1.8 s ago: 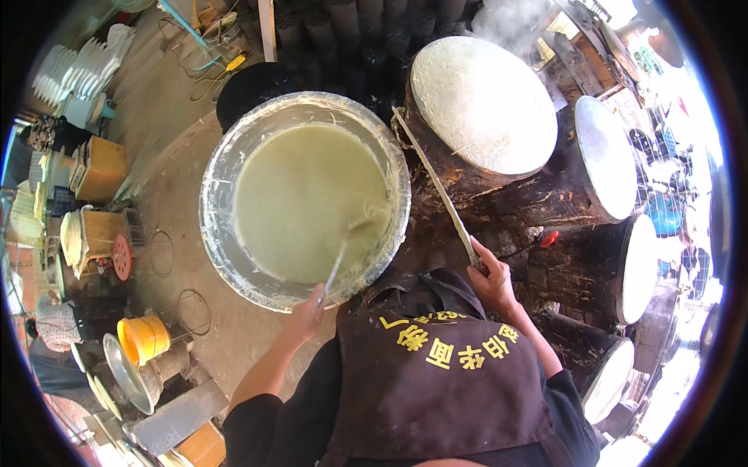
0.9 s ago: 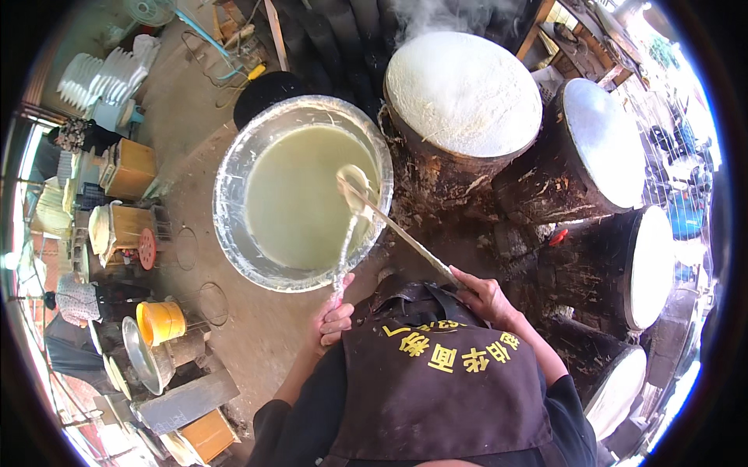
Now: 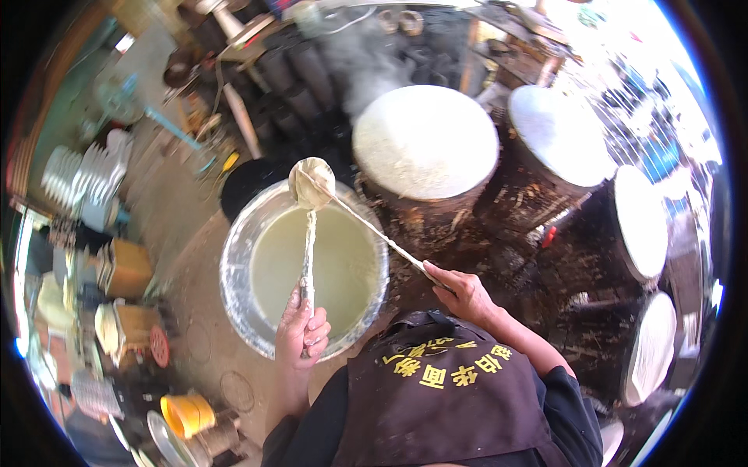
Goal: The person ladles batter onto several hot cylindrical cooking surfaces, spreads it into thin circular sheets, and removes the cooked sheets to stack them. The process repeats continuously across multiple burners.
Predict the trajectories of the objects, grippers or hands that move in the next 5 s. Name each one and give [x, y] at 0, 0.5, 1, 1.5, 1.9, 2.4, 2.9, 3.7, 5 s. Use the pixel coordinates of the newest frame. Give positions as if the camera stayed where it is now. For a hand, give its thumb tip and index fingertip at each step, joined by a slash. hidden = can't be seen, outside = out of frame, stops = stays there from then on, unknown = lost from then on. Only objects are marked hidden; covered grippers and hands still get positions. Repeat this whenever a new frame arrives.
long-handled metal ladle: [311, 231] [570, 145] [581, 134] [553, 54] [437, 33] [301, 51] [286, 60] [328, 75] [342, 132]
long flat spreader stick: [374, 230] [591, 183] [598, 182] [603, 179] [597, 165] [585, 146] [590, 137] [574, 123] [559, 114]
left hand: [304, 303]/[305, 280] [540, 166]/[551, 169] [554, 146]/[561, 132] [534, 79]/[535, 77] [408, 83]/[417, 80] [296, 120]/[315, 108] [296, 144]/[304, 125] [342, 184]/[355, 153] [355, 237]/[381, 251]
right hand: [438, 291]/[427, 264] [594, 257]/[602, 233] [590, 236]/[598, 219] [587, 222]/[596, 208] [585, 198]/[592, 186] [579, 179]/[581, 165] [590, 172]/[586, 159] [581, 152]/[579, 138] [583, 145]/[572, 133]

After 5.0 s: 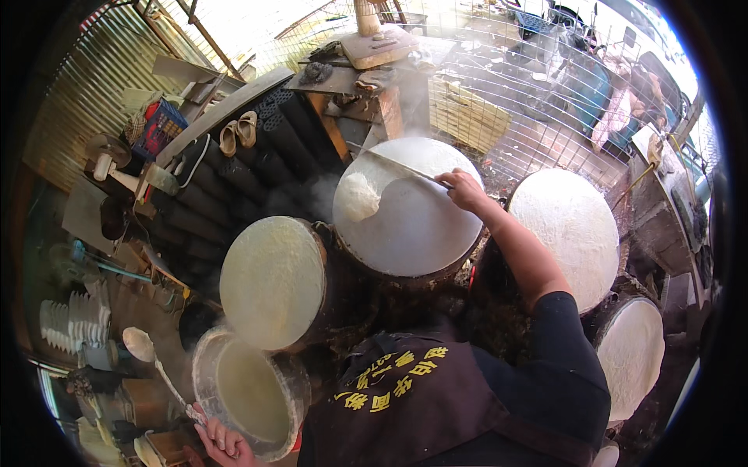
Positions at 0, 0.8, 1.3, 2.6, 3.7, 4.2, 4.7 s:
long-handled metal ladle: [165, 377] [172, 391] [178, 378] [165, 348] [195, 295] [236, 257] [294, 272]
long flat spreader stick: [409, 169] [391, 195] [486, 244] [446, 257] [450, 166] [440, 195] [466, 196]
left hand: [196, 431]/[207, 438] [204, 439]/[216, 449] [196, 423]/[202, 402] [172, 395]/[183, 380] [191, 380]/[210, 356] [217, 354]/[242, 336] [260, 363]/[286, 346]
right hand: [453, 189]/[435, 182] [457, 194]/[442, 193] [536, 266]/[521, 253] [469, 315]/[470, 298] [468, 202]/[468, 196] [458, 259]/[454, 232] [470, 260]/[473, 234]

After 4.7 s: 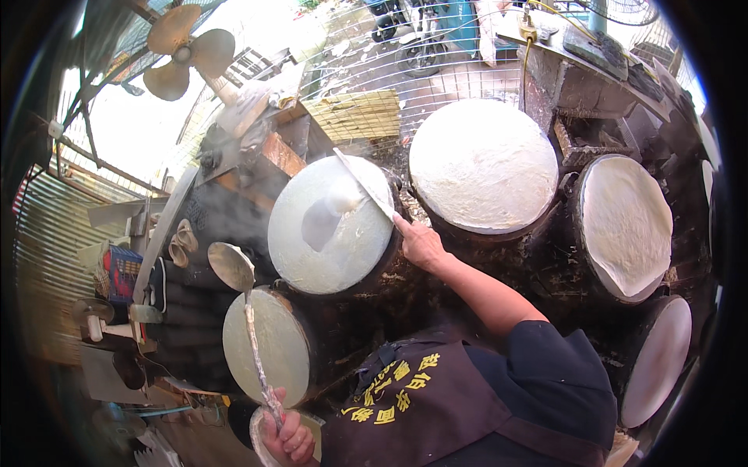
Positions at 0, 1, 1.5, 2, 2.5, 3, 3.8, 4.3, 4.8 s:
long-handled metal ladle: [252, 332] [278, 347] [280, 340] [299, 288] [255, 326] [245, 461] [347, 442] outside outside
long flat spreader stick: [367, 189] [329, 218] [332, 227] [373, 260] [380, 255] [346, 312] [323, 404] [361, 440] outside
left hand: [265, 414]/[280, 392] [291, 425]/[306, 438] [287, 414]/[305, 389] [326, 315]/[321, 307] [262, 382]/[277, 355] outside [366, 462]/[356, 454] outside outside
right hand: [406, 238]/[394, 216] [375, 242]/[360, 229] [385, 230]/[368, 229] [418, 306]/[409, 282] [427, 307]/[416, 285] [391, 338]/[371, 320] [385, 424]/[360, 417] [419, 432]/[395, 431] [383, 464]/[359, 459]

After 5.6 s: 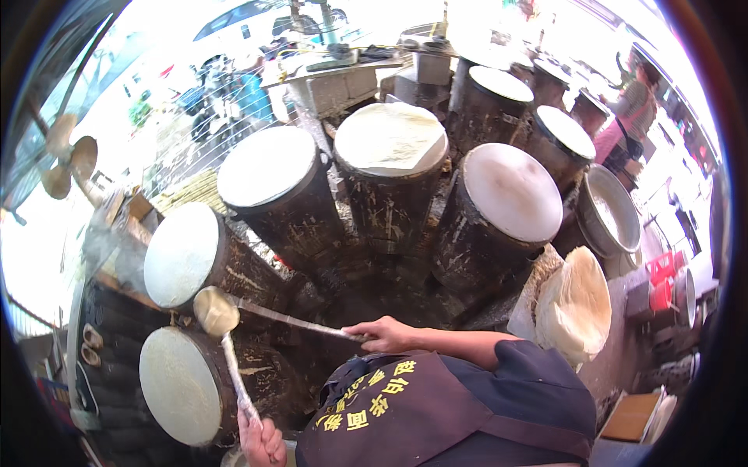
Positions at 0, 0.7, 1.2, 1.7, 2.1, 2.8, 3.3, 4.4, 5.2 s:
long-handled metal ladle: [231, 362] [371, 236] [352, 234] [347, 231] [348, 235] [442, 214] [506, 208] [533, 197] [495, 147]
long flat spreader stick: [302, 323] [337, 290] [329, 291] [307, 287] [296, 277] [394, 260] [448, 222] [546, 241] [533, 225]
thin round cooked sheet: [390, 137] [390, 137] [388, 132] [458, 159] [523, 244] [567, 311] [576, 317] stops
left hand: [253, 413]/[258, 407] [355, 276]/[362, 269] [338, 277]/[344, 268] [315, 275]/[325, 265] [296, 263]/[296, 283] [397, 240]/[409, 237] [492, 227]/[490, 225] [508, 208]/[515, 197] [455, 168]/[463, 165]
right hand: [367, 345]/[345, 329] [416, 196]/[408, 184] [413, 138]/[414, 142] [496, 151]/[503, 152] [563, 236]/[561, 240] [584, 343]/[584, 343] [602, 269]/[589, 258] [527, 290]/[540, 276] [510, 260]/[524, 248]

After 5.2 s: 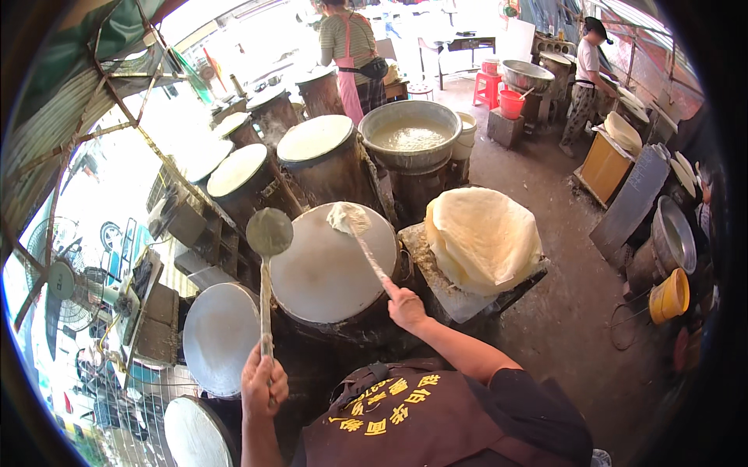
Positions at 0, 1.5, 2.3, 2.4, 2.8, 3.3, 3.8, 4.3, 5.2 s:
long-handled metal ladle: [265, 292] [211, 342] [225, 336] [222, 337] [215, 345] [230, 344] [224, 343] [225, 347] [243, 342]
long flat spreader stick: [370, 258] [354, 228] [326, 254] [338, 211] [337, 221] [316, 225] [318, 257] [324, 275] [354, 280]
left hand: [265, 357]/[267, 338] [239, 431]/[247, 403] [256, 421]/[265, 397] [255, 422]/[262, 399] [254, 428]/[259, 405] [266, 427]/[276, 403] [267, 428]/[279, 404] [268, 429]/[279, 406] [280, 427]/[295, 404]
right hand: [391, 302]/[388, 280] [374, 252]/[363, 237] [355, 266]/[342, 256] [367, 237]/[358, 225] [364, 238]/[351, 227] [357, 234]/[342, 227] [360, 253]/[344, 252] [379, 249]/[362, 252] [413, 234]/[399, 240]

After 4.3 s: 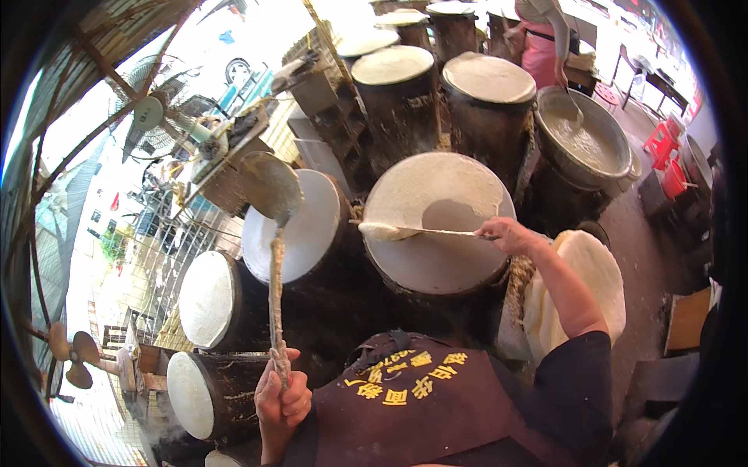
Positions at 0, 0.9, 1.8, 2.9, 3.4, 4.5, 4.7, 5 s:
long-handled metal ladle: [277, 269] [299, 275] [279, 291] [348, 275] [395, 260] [388, 277] [390, 282] [382, 288]
long flat spreader stick: [427, 230] [450, 259] [444, 289] [491, 244] [494, 207] [496, 204] [468, 230] [478, 231]
left hand: [266, 372]/[293, 352] [278, 376]/[308, 360] [246, 360]/[272, 341] [290, 363]/[324, 344] [327, 360]/[362, 339] [332, 353]/[367, 339] [333, 356]/[369, 344] [329, 363]/[365, 349]
right hand: [493, 243]/[476, 235] [532, 258]/[516, 254] [449, 349]/[455, 324] [503, 292]/[510, 274] [501, 241]/[504, 225] [503, 262]/[502, 237] [477, 274]/[477, 247] [486, 276]/[486, 251]

